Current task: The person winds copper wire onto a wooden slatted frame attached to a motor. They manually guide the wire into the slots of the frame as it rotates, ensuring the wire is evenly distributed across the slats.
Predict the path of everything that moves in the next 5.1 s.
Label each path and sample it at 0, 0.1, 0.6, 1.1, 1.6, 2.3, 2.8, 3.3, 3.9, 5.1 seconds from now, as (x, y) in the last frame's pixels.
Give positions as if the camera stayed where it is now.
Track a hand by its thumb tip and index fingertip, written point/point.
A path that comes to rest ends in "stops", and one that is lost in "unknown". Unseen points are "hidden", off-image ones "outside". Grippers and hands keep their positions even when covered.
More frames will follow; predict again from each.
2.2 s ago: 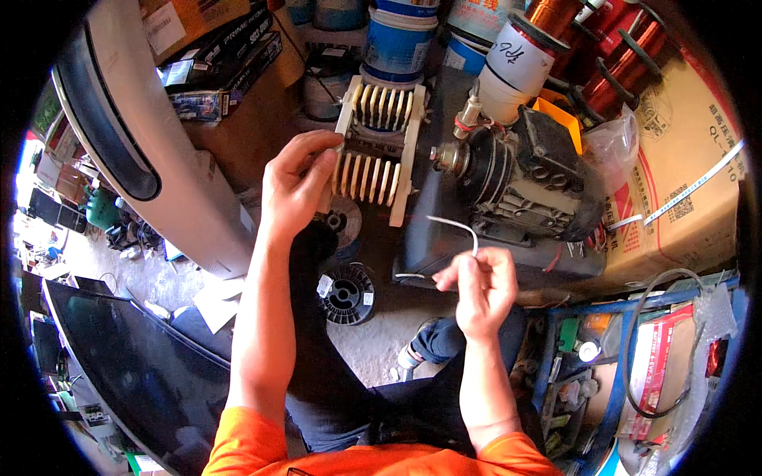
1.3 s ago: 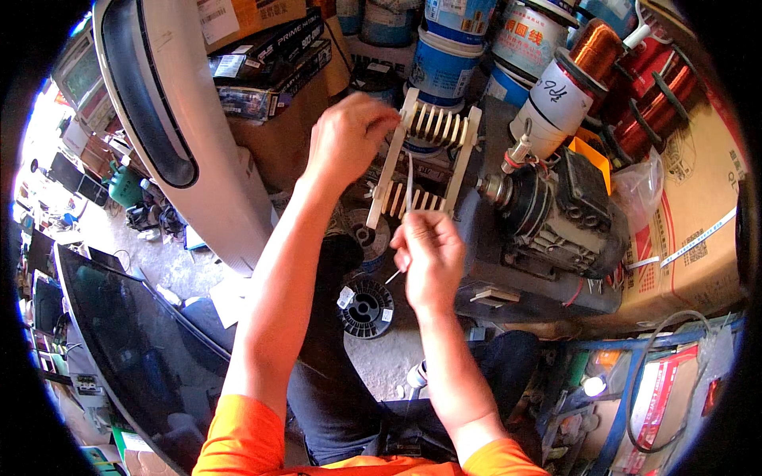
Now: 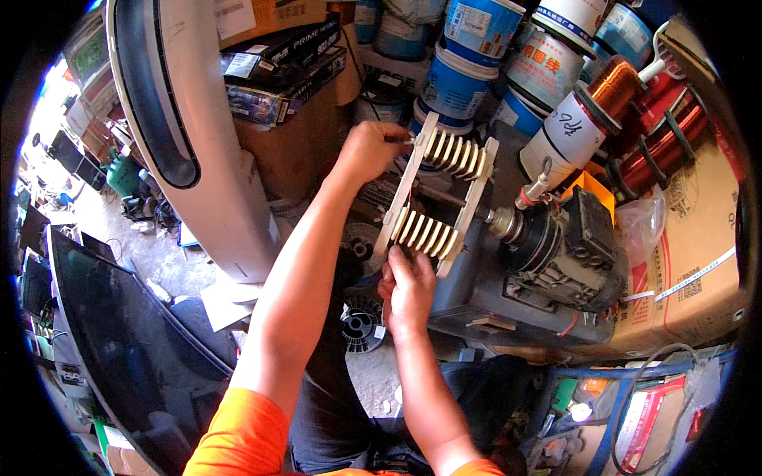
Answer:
wooden slatted winding frame: (441, 193) (439, 194) (439, 193) (438, 194) (436, 194) (438, 193) (440, 187) (443, 208) (454, 213) (457, 216)
thin white sleeve tube: hidden hidden (394, 239) (395, 237) (395, 237) (396, 238) (391, 238) (391, 246) (365, 261) (368, 275)
copper wire: hidden hidden hidden hidden hidden (410, 194) (402, 202) (402, 212) hidden hidden
left hand: (401, 143)/(404, 136) (400, 158)/(403, 151) (404, 124)/(408, 116) (401, 131)/(403, 123) (410, 126)/(407, 128) (411, 127)/(412, 124) (397, 170)/(404, 169) (386, 214)/(390, 220) (381, 213)/(381, 209) (377, 214)/(378, 200)
right hand: (394, 249)/(394, 253) (395, 248)/(395, 252) (392, 248)/(394, 238) (392, 249)/(393, 241) (394, 251)/(393, 245) (392, 252)/(391, 243) (384, 260)/(379, 269) (388, 260)/(381, 271) (364, 274)/(361, 277) (440, 332)/(473, 319)

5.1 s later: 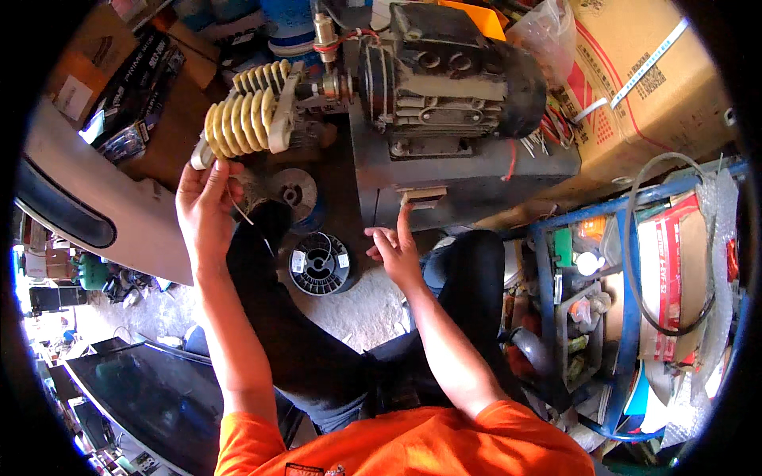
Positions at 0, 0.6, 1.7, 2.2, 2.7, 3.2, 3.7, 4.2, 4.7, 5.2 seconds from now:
wooden slatted winding frame: (250, 117) (218, 122) (244, 106) (249, 109) (215, 131) (205, 119) stops
thin white sleeve tube: (244, 215) (241, 211) (272, 186) (268, 188) (269, 188) (260, 176) stops
copper wire: hidden (228, 149) (255, 117) (254, 117) (255, 137) (248, 109) (251, 122) (253, 122) (253, 105) (254, 107)
left hand: (217, 160)/(218, 147) (231, 169)/(229, 166) (223, 68)/(221, 53) (228, 133)/(256, 144) (221, 166)/(243, 164) (265, 188)/(281, 199) stops
right hand: (378, 232)/(411, 205) (256, 221)/(252, 209) (275, 203)/(278, 212) (271, 203)/(280, 219) (275, 210)/(280, 223) (273, 205)/(272, 219) stops

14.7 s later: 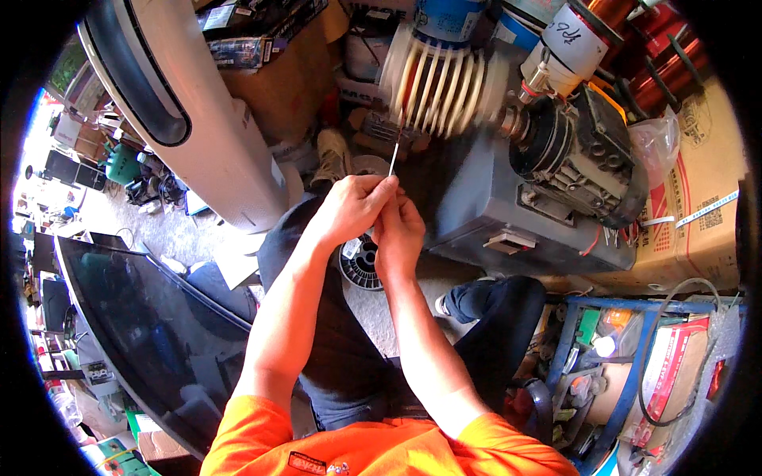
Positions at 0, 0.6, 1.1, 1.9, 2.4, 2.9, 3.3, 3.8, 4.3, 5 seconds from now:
wooden slatted winding frame: (441, 86) (441, 86) (441, 86) (441, 86) (441, 86) (441, 86) (441, 86) (441, 86) (433, 102) (441, 85)
thin white sleeve tube: (393, 161) (386, 159) (383, 160) (385, 160) (390, 166) (393, 162) (391, 164) (383, 164) (388, 184) (392, 159)
left hand: (395, 180)/(392, 192) (387, 180)/(384, 196) (388, 178)/(384, 194) (386, 181)/(386, 186) (390, 190)/(387, 191) (390, 186)/(389, 188) (391, 186)/(387, 190) (383, 184)/(382, 191) (389, 165)/(377, 171) (395, 63)/(382, 60)
right hand: (393, 189)/(382, 207) (384, 192)/(372, 192) (384, 190)/(372, 201) (385, 195)/(373, 205) (387, 199)/(375, 212) (389, 197)/(381, 213) (388, 197)/(379, 213) (380, 196)/(372, 209) (387, 199)/(381, 210) (389, 184)/(383, 193)

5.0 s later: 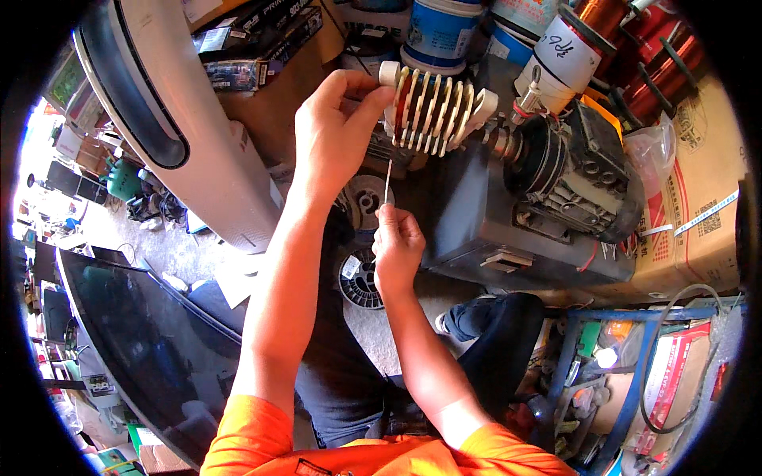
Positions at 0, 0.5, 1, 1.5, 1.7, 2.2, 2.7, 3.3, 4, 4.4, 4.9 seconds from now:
wooden slatted winding frame: (433, 109) (425, 128) (421, 132) (424, 132) (423, 132) (411, 121) (427, 109) (423, 129) (437, 106) (438, 107) (429, 123)
thin white sleeve tube: (388, 183) (390, 184) (385, 195) (389, 189) (393, 190) (395, 149) (392, 200) (389, 246) (378, 245) (382, 250) (385, 249)
left hand: (387, 89)/(375, 86) (386, 203)/(384, 198) (391, 173)/(392, 171) (394, 177)/(393, 168) (390, 177)/(389, 172) (374, 137)/(360, 137) (392, 80)/(380, 71) (395, 75)/(402, 71) (369, 70)/(395, 96) (383, 106)/(385, 114) (387, 152)/(379, 172)
right hand: (385, 208)/(380, 216) (383, 221)/(378, 229) (382, 213)/(385, 202) (389, 200)/(386, 194) (391, 204)/(392, 195) (408, 168)/(403, 170) (400, 184)/(387, 207) (397, 198)/(385, 219) (402, 188)/(392, 215) (405, 184)/(395, 212) (404, 188)/(390, 201)

